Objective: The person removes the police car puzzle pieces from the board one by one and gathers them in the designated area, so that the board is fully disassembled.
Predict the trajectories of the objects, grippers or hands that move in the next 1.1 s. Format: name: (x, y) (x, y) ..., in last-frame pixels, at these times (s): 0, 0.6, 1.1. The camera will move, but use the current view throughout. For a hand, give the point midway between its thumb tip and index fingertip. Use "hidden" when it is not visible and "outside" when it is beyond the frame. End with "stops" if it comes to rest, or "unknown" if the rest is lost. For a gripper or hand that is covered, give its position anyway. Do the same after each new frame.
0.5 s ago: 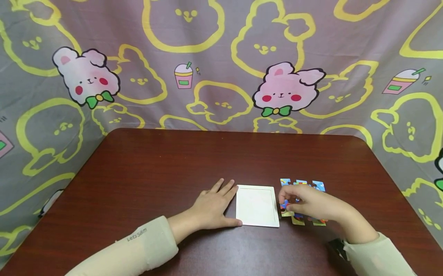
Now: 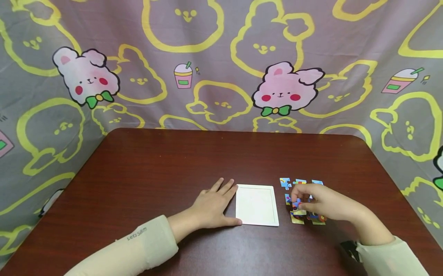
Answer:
blue and yellow jigsaw piece: (298, 208) (317, 208) (333, 210)
right hand: (297, 206) (315, 206) (329, 208)

